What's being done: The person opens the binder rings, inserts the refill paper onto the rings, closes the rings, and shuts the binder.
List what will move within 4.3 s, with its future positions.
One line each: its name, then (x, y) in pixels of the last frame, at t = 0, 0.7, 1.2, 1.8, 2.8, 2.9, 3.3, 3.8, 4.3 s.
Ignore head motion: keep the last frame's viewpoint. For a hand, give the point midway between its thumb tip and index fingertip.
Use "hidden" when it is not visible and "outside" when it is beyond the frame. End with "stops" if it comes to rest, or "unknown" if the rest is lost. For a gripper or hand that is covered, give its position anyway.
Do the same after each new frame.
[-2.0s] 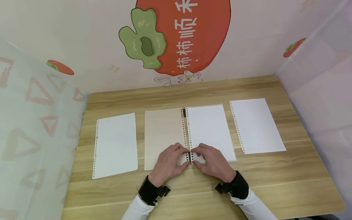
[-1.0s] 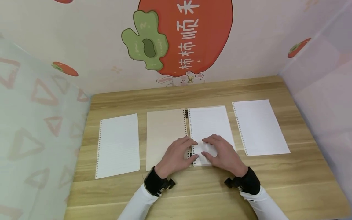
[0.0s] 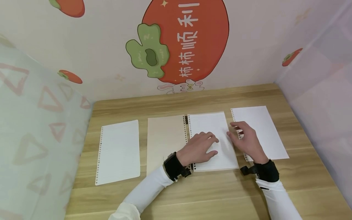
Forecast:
left hand: (215, 148) (231, 148) (236, 147) (241, 147) (241, 147) unknown
right hand: (228, 129) (249, 124) (260, 128) (261, 130) (265, 123) (263, 123) (259, 128) (261, 128) (275, 126)

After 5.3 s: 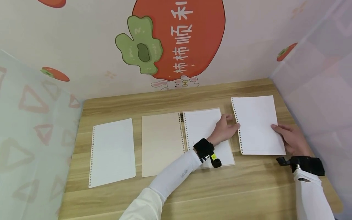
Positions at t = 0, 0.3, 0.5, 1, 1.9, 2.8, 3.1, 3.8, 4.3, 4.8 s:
white punched refill sheet: (254, 128) (254, 128) (253, 130) (248, 132) (232, 131) (215, 132) (211, 133) (208, 135) stops
left hand: (233, 119) (234, 122) (232, 124) (225, 126) (207, 123) (190, 127) (186, 128) (183, 129) stops

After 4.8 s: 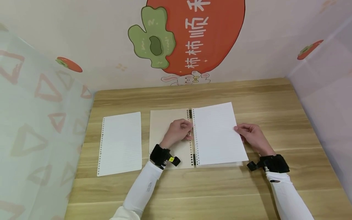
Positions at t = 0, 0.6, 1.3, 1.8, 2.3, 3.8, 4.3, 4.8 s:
left hand: (189, 127) (190, 135) (199, 155) (197, 167) (196, 173) (196, 175) stops

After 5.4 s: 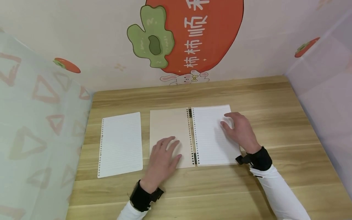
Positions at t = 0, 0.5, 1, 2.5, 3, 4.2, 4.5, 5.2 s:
left hand: (177, 149) (149, 137) (124, 137) (109, 139) (108, 139) (108, 139) (108, 139) (98, 137)
right hand: (222, 120) (203, 122) (182, 126) (129, 151) (132, 143) (126, 139) (128, 140) (130, 139)

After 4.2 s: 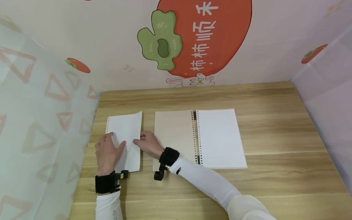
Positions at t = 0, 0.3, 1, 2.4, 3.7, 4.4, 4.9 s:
white punched refill sheet: (123, 143) (123, 142) (125, 143) (139, 137) (174, 138) (192, 137) (199, 138)
left hand: (114, 138) (114, 138) (104, 136) (114, 134) (148, 131) (165, 131) (173, 131)
right hand: (131, 139) (133, 140) (135, 139) (155, 131) (189, 128) (206, 129) (214, 130)

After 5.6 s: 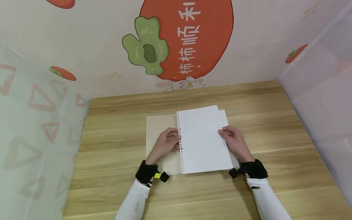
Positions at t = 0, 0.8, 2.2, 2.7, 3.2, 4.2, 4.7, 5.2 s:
white punched refill sheet: (202, 139) (211, 138) (213, 139) stops
left hand: (177, 135) (185, 137) (191, 126) (192, 127) (184, 135) (188, 164) (194, 173) (195, 176)
right hand: (217, 132) (225, 131) stops

